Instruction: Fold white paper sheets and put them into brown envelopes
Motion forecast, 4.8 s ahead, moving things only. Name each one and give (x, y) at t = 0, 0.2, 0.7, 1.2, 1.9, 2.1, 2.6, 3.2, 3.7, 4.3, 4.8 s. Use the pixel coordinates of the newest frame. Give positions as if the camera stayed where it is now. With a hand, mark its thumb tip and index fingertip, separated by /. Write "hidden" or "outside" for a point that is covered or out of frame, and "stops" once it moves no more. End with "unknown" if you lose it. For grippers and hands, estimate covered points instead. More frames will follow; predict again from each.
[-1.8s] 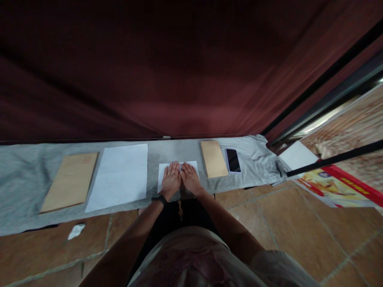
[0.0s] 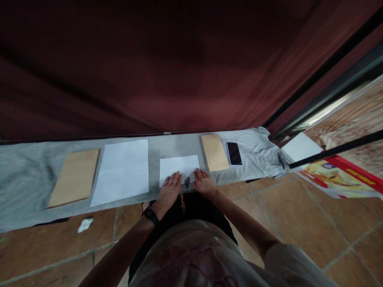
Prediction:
folded white paper sheet: (180, 171) (180, 170) (179, 170) (182, 162) (170, 160) (173, 163) (180, 166) stops
left hand: (178, 186)/(181, 176) (179, 185)/(184, 177) (183, 183)/(184, 175) (179, 167)/(180, 161) (167, 166)/(165, 164) (168, 170)/(165, 169) (167, 176)/(161, 172) (167, 180)/(161, 172) (167, 179)/(167, 173) (181, 169)/(179, 160) (177, 170)/(177, 160)
right hand: (194, 182)/(194, 173) (197, 179)/(193, 174) (198, 178)/(193, 174) (199, 157)/(194, 156) (190, 167)/(190, 165) (191, 167)/(191, 166) (198, 162)/(195, 159) (185, 169)/(184, 159) (181, 173)/(181, 164) (182, 173)/(181, 164) (177, 167)/(177, 159)

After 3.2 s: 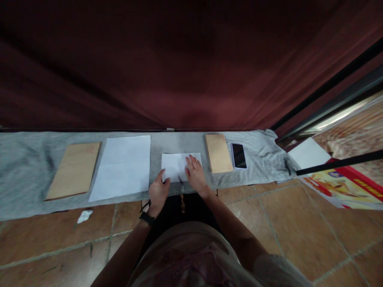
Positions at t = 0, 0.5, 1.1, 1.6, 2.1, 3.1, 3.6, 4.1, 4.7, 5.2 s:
left hand: (168, 179)/(163, 171) (169, 178)/(168, 172) (183, 169)/(181, 159) (179, 169)/(180, 159) (181, 168)/(180, 158) (180, 166)/(176, 156) (176, 168)/(171, 158) (176, 168)/(171, 158) (177, 168)/(172, 158) (190, 173)/(189, 163)
right hand: (188, 169)/(187, 158) (183, 173)/(184, 163) (184, 173)/(184, 163) (180, 166)/(180, 158) (188, 165)/(192, 155) (190, 165)/(196, 156) (186, 166)/(189, 157) (185, 172)/(187, 161) (193, 174)/(196, 164) (193, 174)/(196, 164)

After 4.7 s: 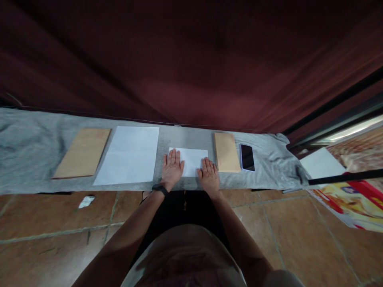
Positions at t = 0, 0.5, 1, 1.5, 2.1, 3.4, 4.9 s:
left hand: (182, 162)/(178, 152) (196, 169)/(195, 158) (185, 166)/(181, 155) (191, 160)/(188, 151) (186, 161)/(185, 151) (182, 164)/(173, 153) (179, 165)/(170, 155)
right hand: (199, 170)/(203, 160) (199, 170)/(203, 160) (199, 170)/(203, 160) (199, 170)/(203, 159) (187, 160)/(188, 153) (198, 164)/(203, 155) (197, 175)/(201, 164)

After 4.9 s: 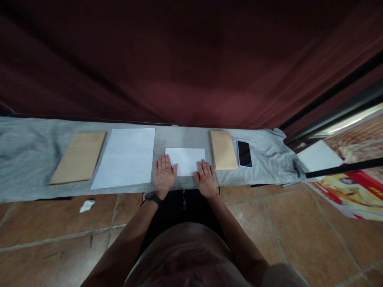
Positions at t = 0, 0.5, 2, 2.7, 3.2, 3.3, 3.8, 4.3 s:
folded white paper sheet: (186, 162) (184, 162) (185, 162) (185, 162) (186, 164) (185, 165) (177, 173) (180, 164)
left hand: (176, 165)/(166, 155) (196, 163)/(191, 152) (175, 166)/(169, 156) (169, 173)/(165, 162) (175, 174)/(169, 166) (176, 177)/(170, 170) (164, 179)/(158, 177) (172, 183)/(166, 183)
right hand: (195, 174)/(198, 163) (196, 174)/(198, 163) (193, 165)/(197, 155) (194, 174)/(195, 163) (186, 180)/(182, 169) (188, 179)/(182, 170) (193, 166)/(185, 169) (200, 176)/(192, 167)

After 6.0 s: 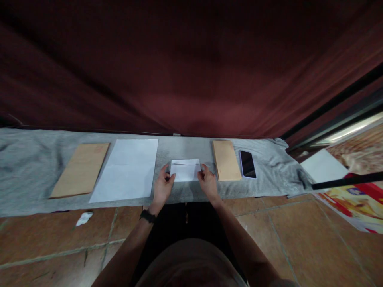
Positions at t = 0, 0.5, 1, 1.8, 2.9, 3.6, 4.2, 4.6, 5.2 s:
folded white paper sheet: (186, 171) (186, 170) (186, 170) (186, 170) (186, 170) (186, 170) (187, 170) (188, 170) (194, 170)
left hand: (175, 175)/(169, 166) (175, 170)/(172, 163) (176, 171)/(176, 166) (184, 179)/(186, 167) (189, 177)/(187, 165) (185, 176)/(187, 164) (182, 174)/(177, 162) (183, 174)/(176, 163) (195, 183)/(188, 167)
right hand: (200, 173)/(201, 165) (199, 169)/(200, 163) (191, 173)/(191, 165) (184, 174)/(185, 165) (194, 171)/(196, 161) (188, 177)/(187, 167) (193, 174)/(193, 164) (193, 167)/(192, 158) (202, 161)/(199, 157)

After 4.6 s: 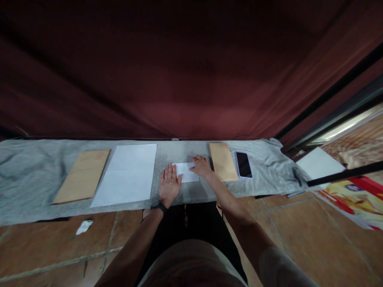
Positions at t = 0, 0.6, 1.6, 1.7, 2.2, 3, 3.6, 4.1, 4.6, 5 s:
left hand: (181, 176)/(174, 166) (192, 184)/(185, 169) (179, 178)/(174, 170) (178, 178)/(173, 168) (178, 179)/(176, 173) (188, 186)/(184, 174) (183, 187)/(185, 176) (187, 187)/(183, 174) (188, 183)/(185, 172) (186, 184)/(186, 172)
right hand: (191, 170)/(190, 161) (198, 163)/(195, 159) (203, 178)/(203, 169) (202, 179)/(202, 170) (190, 182)/(190, 173) (194, 184)/(194, 173) (185, 185)/(184, 174) (194, 187)/(195, 175) (195, 184)/(196, 174) (188, 184)/(187, 174)

